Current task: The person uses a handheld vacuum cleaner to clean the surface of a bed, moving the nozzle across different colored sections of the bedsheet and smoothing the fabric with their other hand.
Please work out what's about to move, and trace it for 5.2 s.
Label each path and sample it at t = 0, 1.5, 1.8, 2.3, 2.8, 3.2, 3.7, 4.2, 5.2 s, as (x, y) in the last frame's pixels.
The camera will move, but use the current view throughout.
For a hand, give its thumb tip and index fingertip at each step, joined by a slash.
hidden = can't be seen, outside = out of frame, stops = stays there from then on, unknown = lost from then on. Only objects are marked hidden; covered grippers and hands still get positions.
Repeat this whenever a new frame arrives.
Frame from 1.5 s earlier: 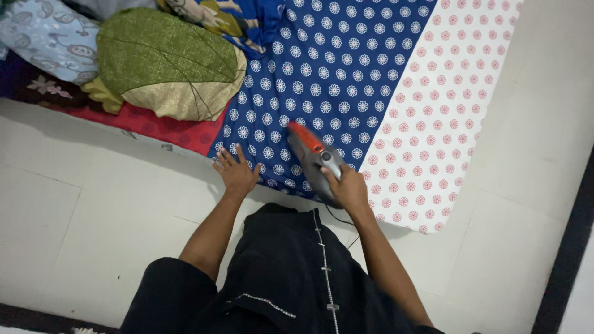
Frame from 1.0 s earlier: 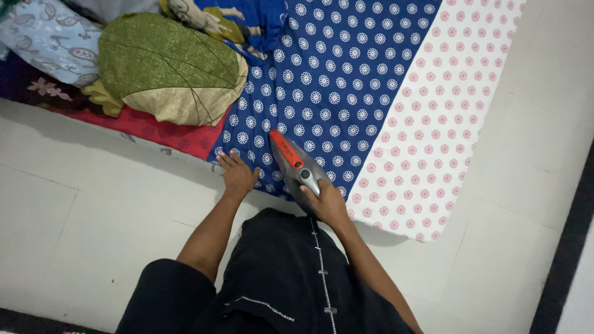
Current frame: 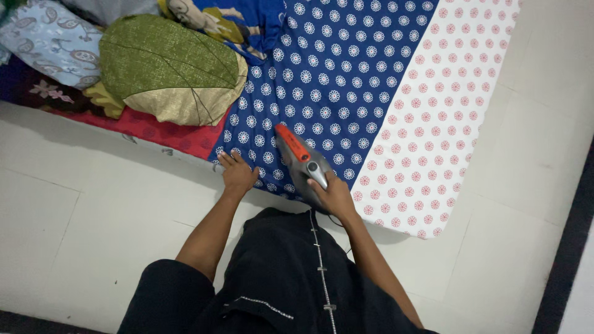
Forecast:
grey and orange handheld vacuum cleaner: (304, 164) (333, 171) (329, 185) (423, 212) (375, 181) (339, 173) (403, 206) (356, 190) (384, 195)
left hand: (259, 169)/(231, 151) (255, 165)/(226, 145) (255, 164)/(226, 143) (257, 164)/(232, 144) (258, 161)/(230, 138) (254, 159)/(239, 144) (280, 158)/(275, 124) (296, 183)/(312, 142) (296, 180)/(310, 140)
right hand: (309, 182)/(322, 181) (336, 186)/(342, 188) (342, 194)/(346, 197) (415, 212)/(418, 220) (367, 188)/(378, 191) (331, 186)/(340, 185) (400, 215)/(399, 222) (349, 204)/(355, 203) (369, 202)/(375, 203)

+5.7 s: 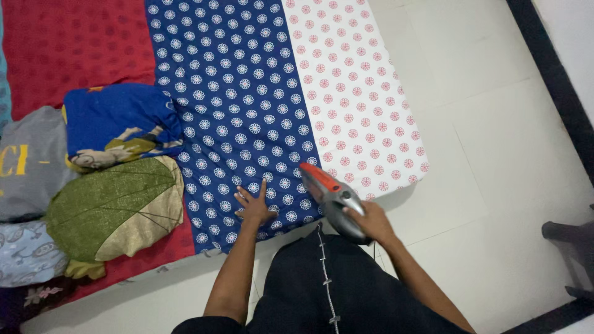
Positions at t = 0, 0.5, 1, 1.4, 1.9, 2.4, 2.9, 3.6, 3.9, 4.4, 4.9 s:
grey and orange handheld vacuum cleaner: (335, 200) (371, 181) (341, 191) (330, 203) (337, 181) (320, 132) (320, 125) (334, 197) (345, 198) (422, 174) (381, 192)
left hand: (280, 215)/(263, 179) (278, 214)/(262, 180) (272, 220)/(269, 202) (268, 214)/(267, 206) (264, 213)/(263, 209) (266, 209)/(265, 205) (268, 206)/(266, 204) (269, 209)/(266, 206) (272, 212)/(269, 209) (274, 212)/(271, 210) (300, 215)/(293, 183)
right hand: (346, 207)/(355, 211) (377, 187)/(384, 195) (345, 201)/(359, 203) (339, 210)/(352, 211) (345, 182)/(355, 188) (325, 131)/(339, 139) (318, 120)/(330, 128) (337, 209)/(352, 211) (356, 205)/(368, 203) (418, 178)/(428, 190) (380, 203)/(393, 203)

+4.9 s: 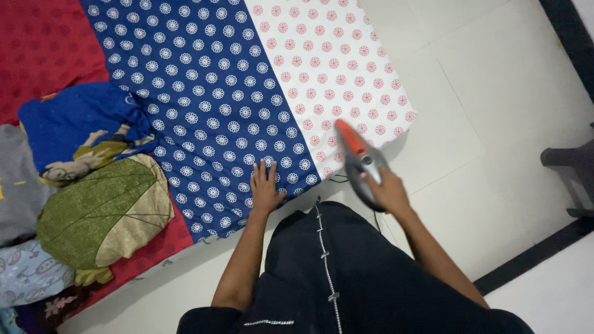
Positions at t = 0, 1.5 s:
grey and orange handheld vacuum cleaner: (362, 162) (298, 157)
left hand: (285, 193)/(273, 163) (275, 196)/(247, 189)
right hand: (362, 174)/(374, 172) (308, 167)/(323, 161)

